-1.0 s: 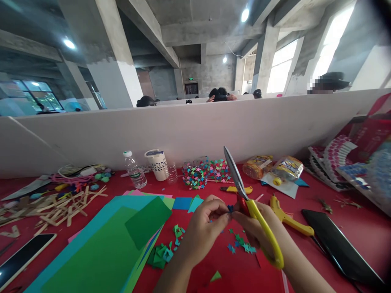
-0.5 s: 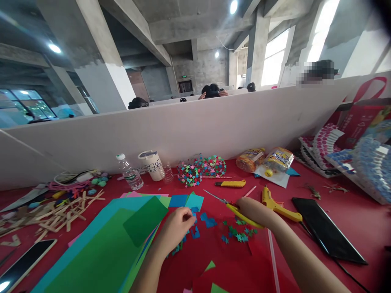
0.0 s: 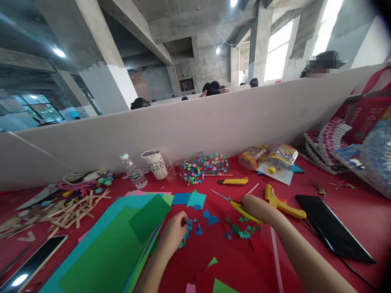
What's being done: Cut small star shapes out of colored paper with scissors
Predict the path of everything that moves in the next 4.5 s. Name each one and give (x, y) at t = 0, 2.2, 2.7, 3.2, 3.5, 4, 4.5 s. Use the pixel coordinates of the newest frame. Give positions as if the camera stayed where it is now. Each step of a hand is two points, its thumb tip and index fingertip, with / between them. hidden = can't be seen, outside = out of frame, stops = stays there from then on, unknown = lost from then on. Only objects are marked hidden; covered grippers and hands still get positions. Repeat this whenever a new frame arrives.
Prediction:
yellow-handled scissors: (237, 207) hidden (220, 206) (215, 220) (217, 221) (215, 221) (212, 221)
small blue paper square: (213, 220) (206, 196) (182, 187) (162, 187) (160, 187) (163, 188) (163, 188)
left hand: (182, 226)/(186, 225) (216, 201)/(215, 206) (192, 191)/(193, 199) (173, 191)/(173, 201) stops

